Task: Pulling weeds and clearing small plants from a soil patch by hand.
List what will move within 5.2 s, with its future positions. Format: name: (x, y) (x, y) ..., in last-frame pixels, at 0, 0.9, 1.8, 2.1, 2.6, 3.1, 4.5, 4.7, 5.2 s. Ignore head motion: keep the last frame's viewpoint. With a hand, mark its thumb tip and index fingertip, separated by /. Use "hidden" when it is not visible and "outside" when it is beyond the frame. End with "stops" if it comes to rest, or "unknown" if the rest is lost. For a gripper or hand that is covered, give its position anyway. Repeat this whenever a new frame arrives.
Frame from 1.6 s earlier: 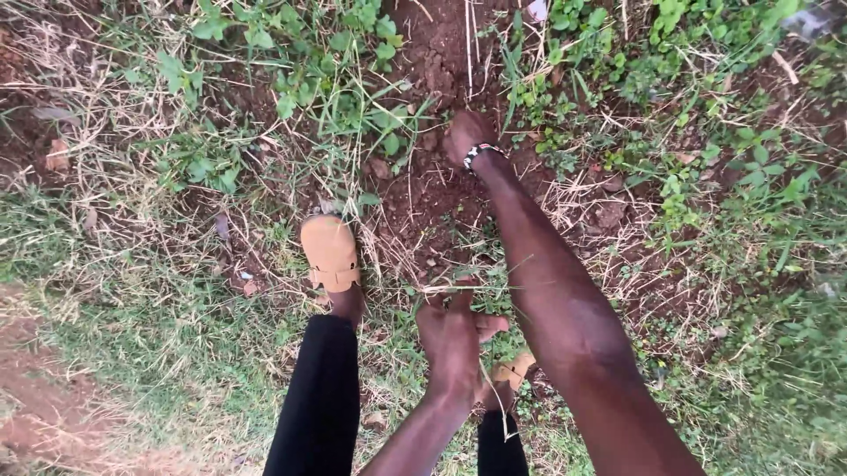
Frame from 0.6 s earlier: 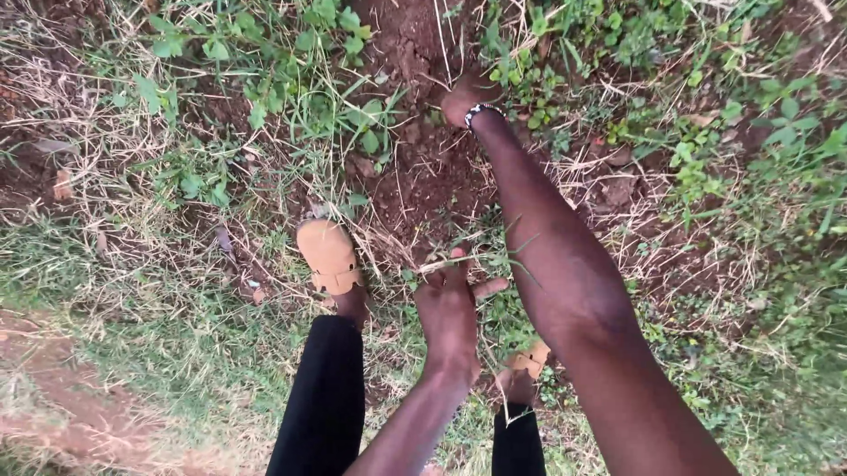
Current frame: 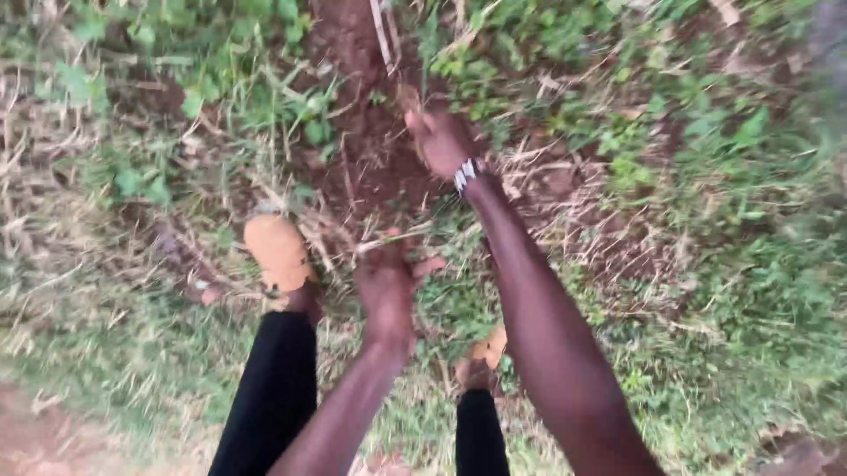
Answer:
bunch of pulled grass stems: (397, 239) (476, 249) (471, 223) stops
left hand: (397, 241)/(415, 249) (452, 265)/(474, 282) (480, 295)/(427, 245) (472, 278)/(417, 238) (491, 301)/(438, 231) (406, 230)/(465, 215) (474, 272)/(478, 271) stops
right hand: (414, 125)/(416, 140) (529, 300)/(534, 265) (499, 232)/(506, 233) (509, 236)/(532, 218) (459, 225)/(447, 185) (479, 246)/(474, 215) (487, 134)/(486, 132) (490, 128)/(487, 139) (480, 122)/(481, 133)

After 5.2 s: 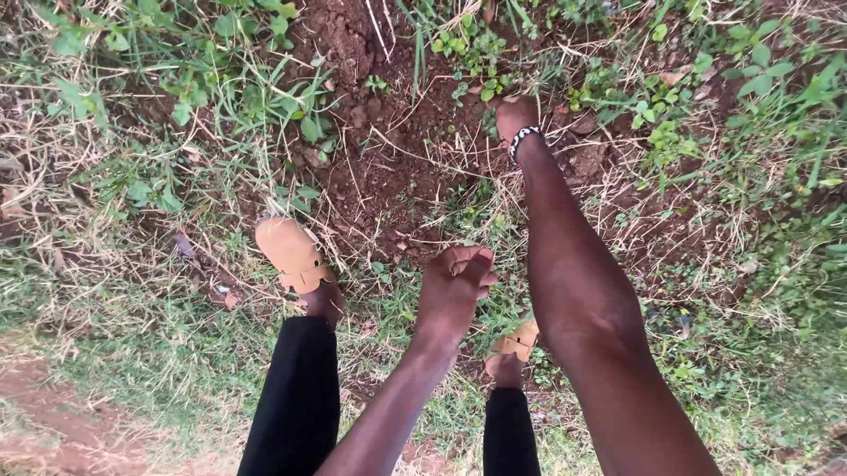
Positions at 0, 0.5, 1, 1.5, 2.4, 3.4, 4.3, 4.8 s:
small weed with soil on its roots: (495, 119) (499, 148) (523, 239) (513, 226) (495, 203) (499, 200) hidden hidden
left hand: (485, 256)/(489, 255) (485, 264)/(490, 261) (444, 277)/(450, 278) (465, 251)/(477, 253) (450, 234)/(457, 235) (407, 204)/(413, 206) (374, 242)/(377, 237) (373, 237)/(375, 234)
right hand: (491, 98)/(493, 109) (515, 153)/(505, 162) (518, 236)/(518, 243) (464, 270)/(458, 269) (500, 210)/(492, 210) (486, 224)/(501, 209) (366, 135)/(360, 141) (364, 129)/(359, 138)

